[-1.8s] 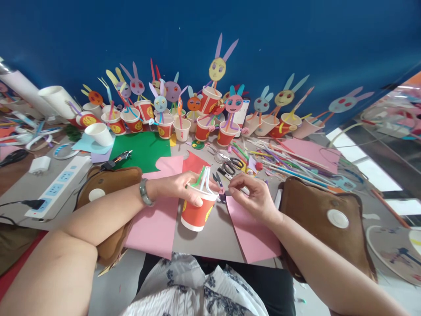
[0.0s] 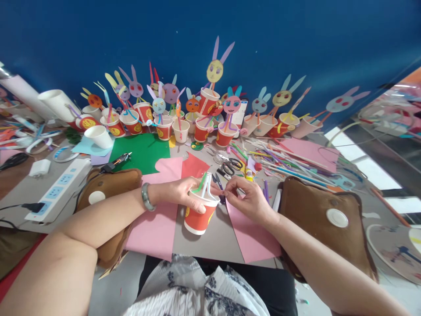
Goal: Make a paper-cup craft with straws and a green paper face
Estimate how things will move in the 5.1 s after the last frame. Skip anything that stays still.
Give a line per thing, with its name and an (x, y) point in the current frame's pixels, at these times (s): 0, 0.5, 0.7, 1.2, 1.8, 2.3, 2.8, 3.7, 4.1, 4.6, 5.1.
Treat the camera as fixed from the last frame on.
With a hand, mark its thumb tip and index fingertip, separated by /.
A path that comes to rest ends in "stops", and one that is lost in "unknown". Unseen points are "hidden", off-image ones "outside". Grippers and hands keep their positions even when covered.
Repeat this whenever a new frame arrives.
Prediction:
red paper cup with green and white straws: (200, 212) (201, 210) (201, 210) (203, 203) (204, 206) stops
left hand: (208, 215)/(224, 197) (208, 213)/(224, 194) (208, 211)/(223, 192) (211, 202)/(217, 183) (213, 206)/(220, 185) (213, 207)/(219, 186) (213, 207)/(220, 186) (214, 209)/(222, 188) (213, 207)/(220, 186) (211, 201)/(219, 182) (213, 204)/(221, 184)
right hand: (227, 191)/(229, 195) (224, 189)/(227, 192) (224, 186)/(227, 191) (224, 190)/(229, 196) (222, 192)/(227, 197) (220, 193)/(226, 197) (219, 195)/(226, 199) (220, 194)/(229, 185) (219, 194)/(224, 184) (219, 191)/(220, 194) (219, 191)/(221, 197)

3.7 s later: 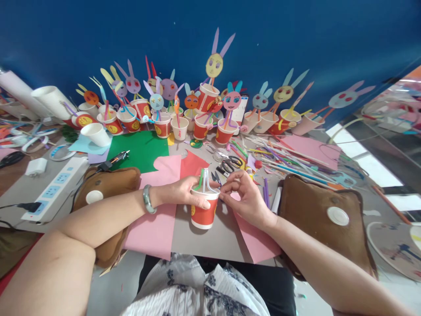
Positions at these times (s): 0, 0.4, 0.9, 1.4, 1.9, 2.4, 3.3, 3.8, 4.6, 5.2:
red paper cup with green and white straws: (205, 208) (204, 208) (203, 203) (204, 205) (204, 202) (197, 187) stops
small pink paper cutout: (220, 194) (219, 191) (219, 187) (220, 189) (219, 187) (211, 173) stops
left hand: (213, 208)/(221, 187) (212, 205)/(220, 184) (210, 200)/(219, 181) (212, 203)/(220, 182) (211, 200)/(219, 179) (203, 182)/(207, 166) (203, 182)/(207, 167) stops
right hand: (219, 192)/(228, 183) (219, 193)/(224, 182) (218, 190)/(220, 193) (218, 189)/(221, 196) (219, 188)/(219, 190) (219, 195)/(220, 194) (225, 190)/(227, 191) (228, 188)/(228, 189) (231, 184)/(229, 185) (230, 182)/(223, 182)

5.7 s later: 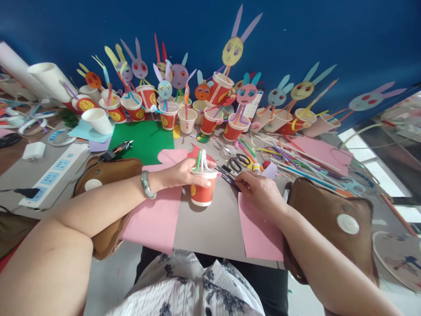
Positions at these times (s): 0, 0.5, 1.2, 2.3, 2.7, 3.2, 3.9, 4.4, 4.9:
red paper cup with green and white straws: (203, 187) (215, 189) (219, 186) (227, 176) stops
small purple thread snips: (228, 176) (233, 184) hidden hidden hidden hidden hidden hidden hidden
left hand: (212, 185)/(216, 167) (216, 198)/(226, 166) (224, 202)/(232, 164) (212, 179)/(210, 179) (210, 178)/(208, 179) stops
right hand: (239, 181)/(237, 185) (237, 183)/(237, 183) (231, 197)/(224, 195) (235, 191)/(227, 184) (233, 194)/(224, 187) (233, 195)/(223, 189) stops

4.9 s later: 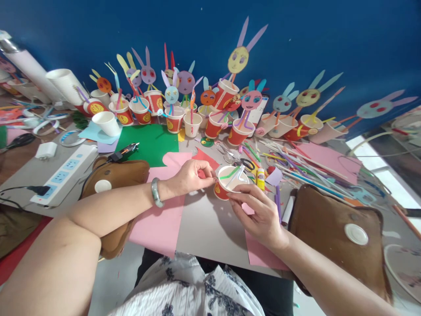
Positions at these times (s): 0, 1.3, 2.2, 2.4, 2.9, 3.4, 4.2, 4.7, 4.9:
left hand: (215, 181)/(209, 181) (222, 178)/(218, 174) (222, 182)/(219, 171) (221, 180)/(218, 172) (222, 178)/(216, 179) (223, 175)/(216, 179) (219, 172)/(212, 178) (221, 175)/(212, 179) (222, 176)/(213, 179)

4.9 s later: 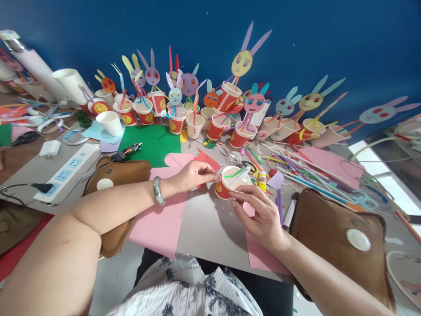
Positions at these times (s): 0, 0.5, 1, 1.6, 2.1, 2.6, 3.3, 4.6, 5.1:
black hot glue gun: (130, 151) (130, 151) (130, 151) (130, 151) (130, 151) (130, 151) (130, 151) (104, 150) (110, 145)
right hand: (235, 200)/(228, 194) (234, 202)/(228, 195) (234, 204)/(227, 196) (235, 201)/(229, 193) (235, 202)/(229, 195) (234, 204)/(229, 200) (256, 194)/(254, 195) (105, 155)/(106, 155) (111, 149)/(115, 153)

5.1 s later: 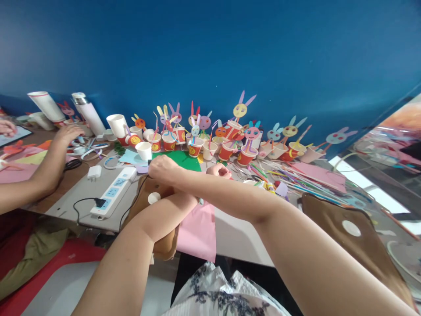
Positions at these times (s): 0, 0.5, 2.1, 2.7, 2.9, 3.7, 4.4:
black hot glue gun: (151, 167) (212, 194) (220, 181) (304, 279) (292, 271) (284, 234) (291, 261)
right hand: (156, 169)/(155, 173) (236, 213)/(224, 214) (236, 185)/(230, 179) (343, 275)/(323, 267) (332, 275)/(316, 265) (312, 257)/(306, 236) (297, 280)/(278, 255)

